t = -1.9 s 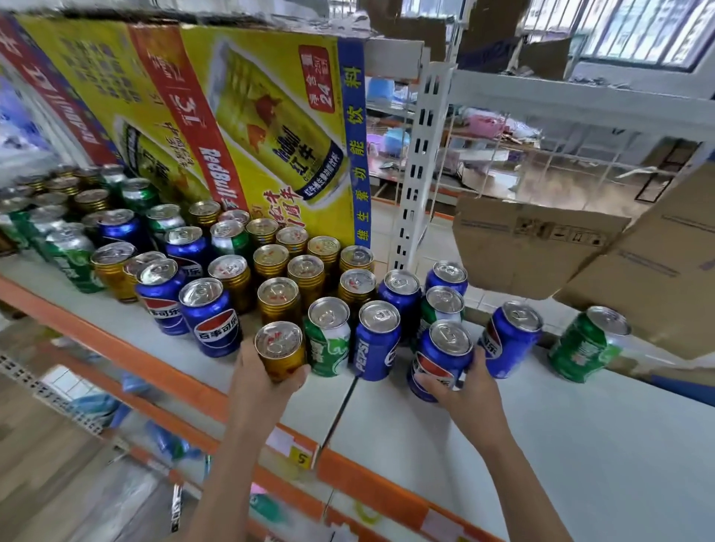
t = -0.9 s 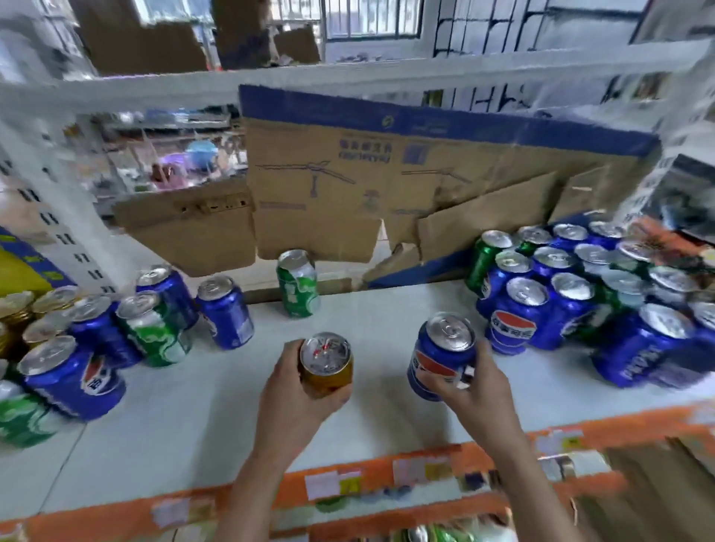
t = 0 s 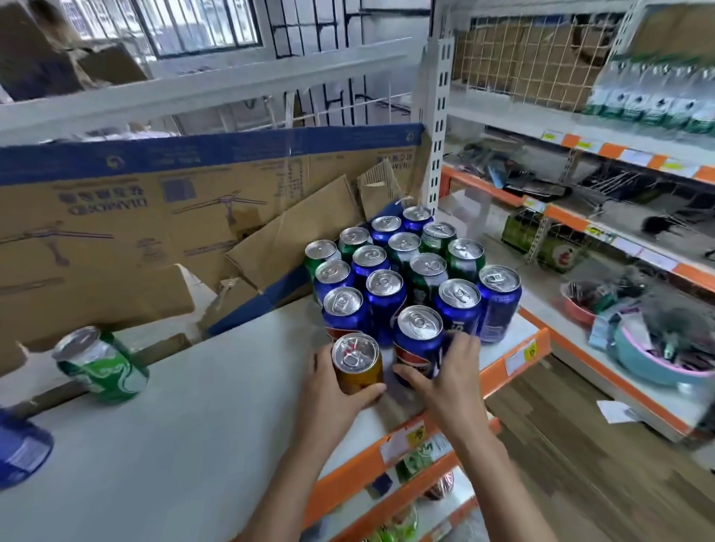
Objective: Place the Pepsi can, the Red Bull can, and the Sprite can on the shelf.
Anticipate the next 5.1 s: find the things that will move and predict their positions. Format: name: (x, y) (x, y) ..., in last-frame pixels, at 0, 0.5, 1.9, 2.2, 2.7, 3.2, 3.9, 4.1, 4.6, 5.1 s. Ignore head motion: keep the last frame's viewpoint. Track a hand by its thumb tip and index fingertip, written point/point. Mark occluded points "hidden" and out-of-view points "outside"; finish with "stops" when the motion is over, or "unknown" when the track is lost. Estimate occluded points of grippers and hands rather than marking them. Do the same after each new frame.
blue Pepsi can: hidden hidden outside outside (227, 412) (232, 338) (242, 306) stops
blue Pepsi can: (18, 449) (18, 449) outside (88, 463) (291, 389) (279, 308) (274, 285) stops
green Sprite can: (101, 364) (101, 364) (101, 364) (101, 364) (101, 364) (101, 364) (101, 364) (101, 364) (101, 363) (115, 411)
left hand: (383, 387)/(344, 344) (240, 403)/(233, 389) outside outside (255, 432)/(213, 406) (254, 350)/(218, 331) (228, 364)/(217, 351) (135, 431)/(129, 419) outside outside
right hand: (397, 366)/(436, 338) (334, 369)/(343, 349) outside/(7, 447) (62, 508)/(93, 441) (268, 414)/(302, 373) (264, 331)/(294, 297) (267, 352)/(288, 322) (210, 392)/(212, 362) (78, 397)/(128, 357) (90, 447)/(123, 396)

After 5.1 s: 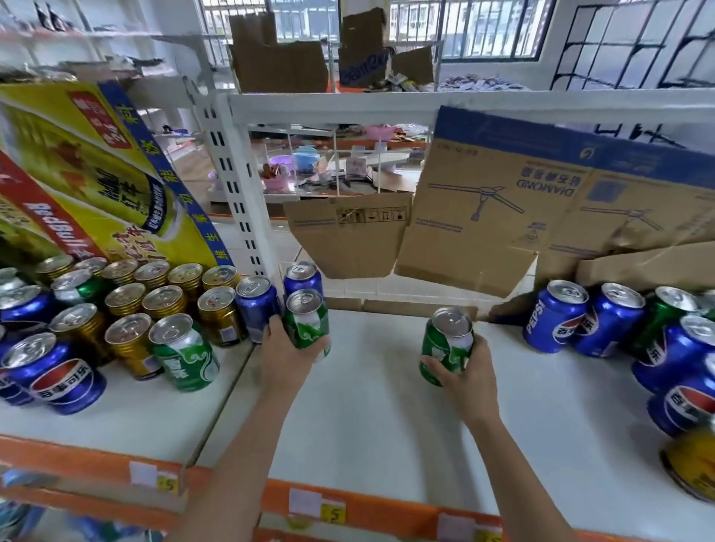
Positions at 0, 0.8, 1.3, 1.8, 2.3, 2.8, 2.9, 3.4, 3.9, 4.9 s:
green Sprite can: (307, 322) (556, 352) (566, 343) stops
green Sprite can: (447, 345) (629, 350) (632, 343) stops
green Sprite can: (183, 352) (183, 352) (183, 352) (183, 352) (198, 348) (211, 359) (242, 367) (487, 378) (565, 383) hidden
blue Pepsi can: (258, 307) (258, 307) (258, 307) (258, 307) (258, 307) (279, 338) (311, 350) (590, 386) (641, 398) hidden
left hand: (326, 337)/(287, 322) (577, 380)/(535, 339) (529, 375)/(511, 356) (277, 386)/(267, 377) (201, 361)/(164, 350) (218, 373)/(186, 350) (253, 385)/(226, 359) (505, 418)/(484, 366) (580, 418)/(546, 366) (94, 438)/(75, 423)
right hand: (423, 360)/(454, 337) (606, 366)/(645, 357) (590, 410)/(601, 389) (368, 393)/(371, 362) (245, 334)/(269, 307) (256, 359)/(284, 325) (289, 371)/(318, 340) (554, 392)/(597, 386) (622, 428)/(657, 416) (272, 392)/(271, 370)

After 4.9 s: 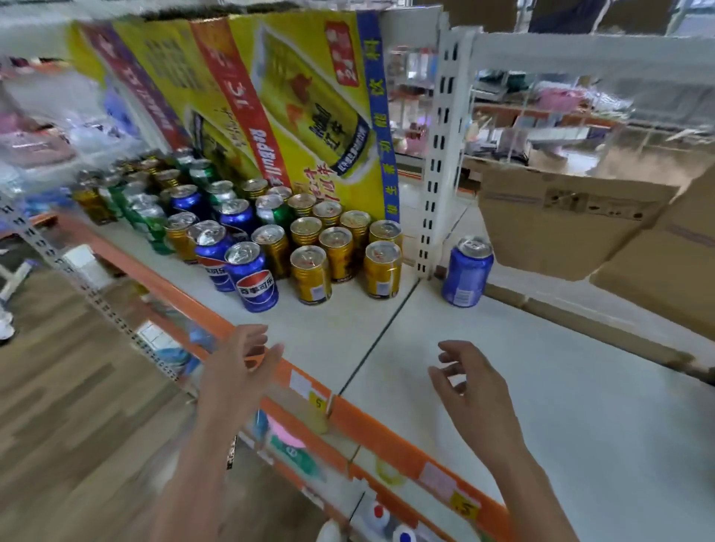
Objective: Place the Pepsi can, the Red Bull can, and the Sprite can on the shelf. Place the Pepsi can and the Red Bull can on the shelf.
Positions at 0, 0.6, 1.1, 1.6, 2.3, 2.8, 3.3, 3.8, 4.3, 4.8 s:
blue Pepsi can: (251, 276) (250, 276) (287, 290) (535, 398) outside outside stops
gold Red Bull can: (311, 274) (307, 270) (356, 291) (680, 496) outside outside stops
blue Pepsi can: (468, 272) (468, 272) (468, 272) (468, 272) (468, 272) (468, 272) (468, 272) (468, 272) (464, 278) (582, 353)
left hand: (284, 344)/(271, 326) (257, 299)/(234, 274) (307, 313)/(284, 275) (548, 458)/(536, 388) outside (666, 495)/(672, 462) (457, 332)/(459, 310) (318, 281)/(315, 263) (343, 266)/(319, 235) (361, 249)/(318, 228)
right hand: (433, 365)/(436, 343) (288, 282)/(328, 256) (332, 305)/(370, 277) (617, 486)/(704, 486) outside outside (618, 446)/(656, 440) (468, 305)/(498, 293) (441, 275)/(480, 266) (555, 345)/(608, 337)

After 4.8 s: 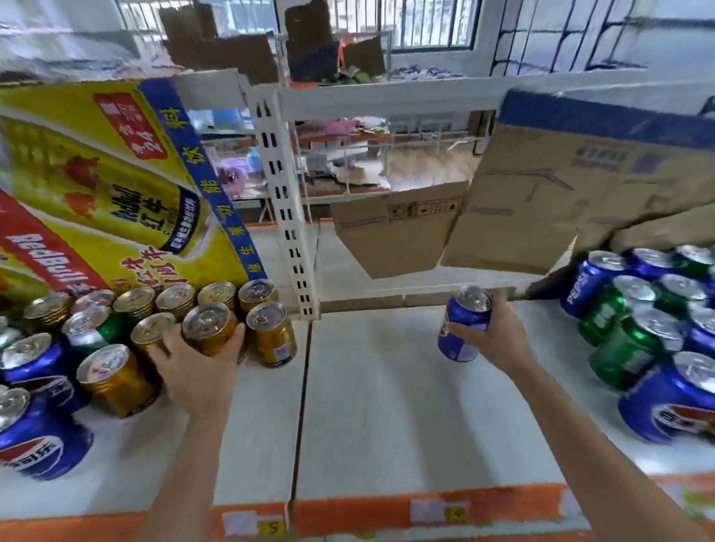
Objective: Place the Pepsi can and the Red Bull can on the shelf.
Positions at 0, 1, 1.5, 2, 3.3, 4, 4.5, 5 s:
gold Red Bull can: (210, 331) (507, 288) stops
blue Pepsi can: (465, 323) (550, 279) stops
blue Pepsi can: (36, 436) (36, 436) (36, 436) (36, 436) (243, 357) (466, 328) (507, 322) (508, 318)
gold Red Bull can: (271, 333) (271, 333) (271, 333) (271, 333) (380, 346) (554, 321) (560, 319) (560, 319)
left hand: (241, 326)/(174, 325) (532, 298)/(499, 272) (440, 329)/(431, 307) (167, 455)/(146, 438) (273, 378)/(232, 338) (493, 348)/(456, 299) (516, 344)/(485, 309) (319, 456)/(303, 431)
right hand: (446, 327)/(473, 301) (562, 355)/(567, 314) (504, 367)/(493, 339) (321, 370)/(313, 340) (355, 350)/(385, 316) (536, 327)/(580, 300) (548, 380)/(547, 353) (468, 409)/(459, 375)

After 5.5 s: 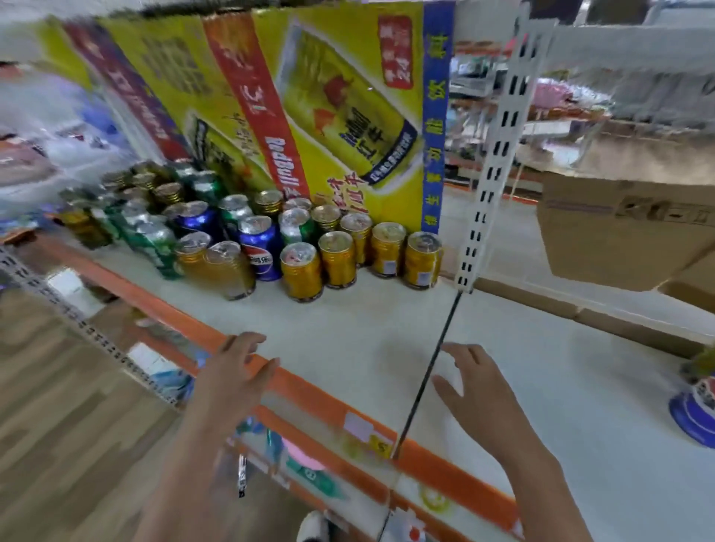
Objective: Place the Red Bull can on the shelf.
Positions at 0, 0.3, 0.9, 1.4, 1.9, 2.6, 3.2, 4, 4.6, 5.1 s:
gold Red Bull can: (230, 269) (230, 269) (227, 267) (247, 279) (409, 308) outside outside stops
gold Red Bull can: (302, 272) (302, 272) (296, 267) (311, 294) (482, 350) outside outside stops
left hand: (277, 358)/(265, 335) (224, 326)/(212, 305) (247, 278)/(210, 263) (268, 291)/(232, 279) (433, 331)/(400, 292) outside/(714, 408) (650, 451)/(664, 409) (279, 312)/(273, 291) (267, 262)/(237, 236) (280, 274)/(257, 256)
right hand: (432, 368)/(435, 335) (350, 333)/(359, 303) (273, 270)/(319, 259) (293, 299)/(331, 281) (458, 356)/(502, 341) outside outside (444, 350)/(449, 328) (320, 275)/(352, 253) (314, 265)/(353, 255)

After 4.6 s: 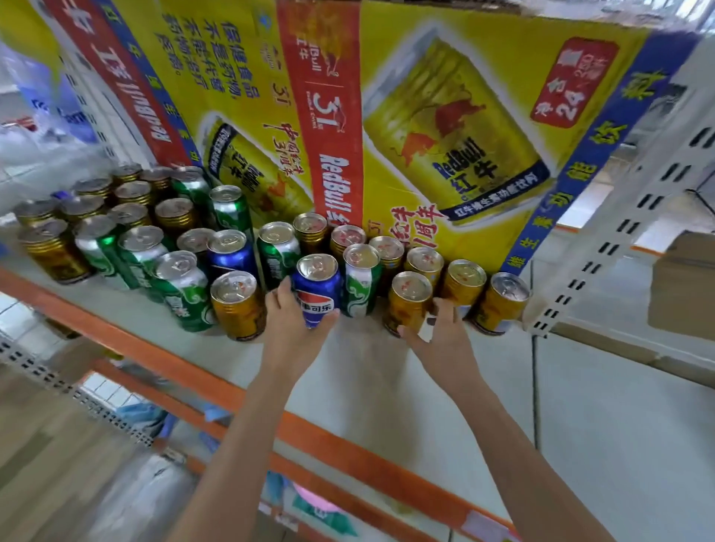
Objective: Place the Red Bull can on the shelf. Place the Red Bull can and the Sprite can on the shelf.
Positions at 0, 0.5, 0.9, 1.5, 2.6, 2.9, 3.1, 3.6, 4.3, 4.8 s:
blue Pepsi can: (317, 288) (327, 302) (423, 347) outside outside outside stops
gold Red Bull can: (408, 303) (410, 304) (507, 385) outside outside stops
gold Red Bull can: (460, 287) (460, 287) (460, 287) (460, 287) (460, 287) (460, 287) (460, 287) (460, 287) (500, 330) (699, 423)
gold Red Bull can: (500, 303) (500, 303) (500, 303) (500, 303) (500, 303) (500, 303) (500, 303) (500, 303) (600, 364) outside
left hand: (333, 312)/(288, 277) (349, 326)/(312, 301) (457, 381)/(419, 338) outside outside (544, 416)/(535, 379) (449, 392)/(438, 359) (449, 306)/(437, 278) (532, 336)/(491, 296) outside/(710, 390)
right hand: (399, 327)/(430, 299) (383, 312)/(422, 297) (478, 401)/(511, 371) outside outside (673, 505)/(682, 463) (594, 452)/(599, 409) (505, 326)/(530, 309) (582, 364)/(617, 344) outside

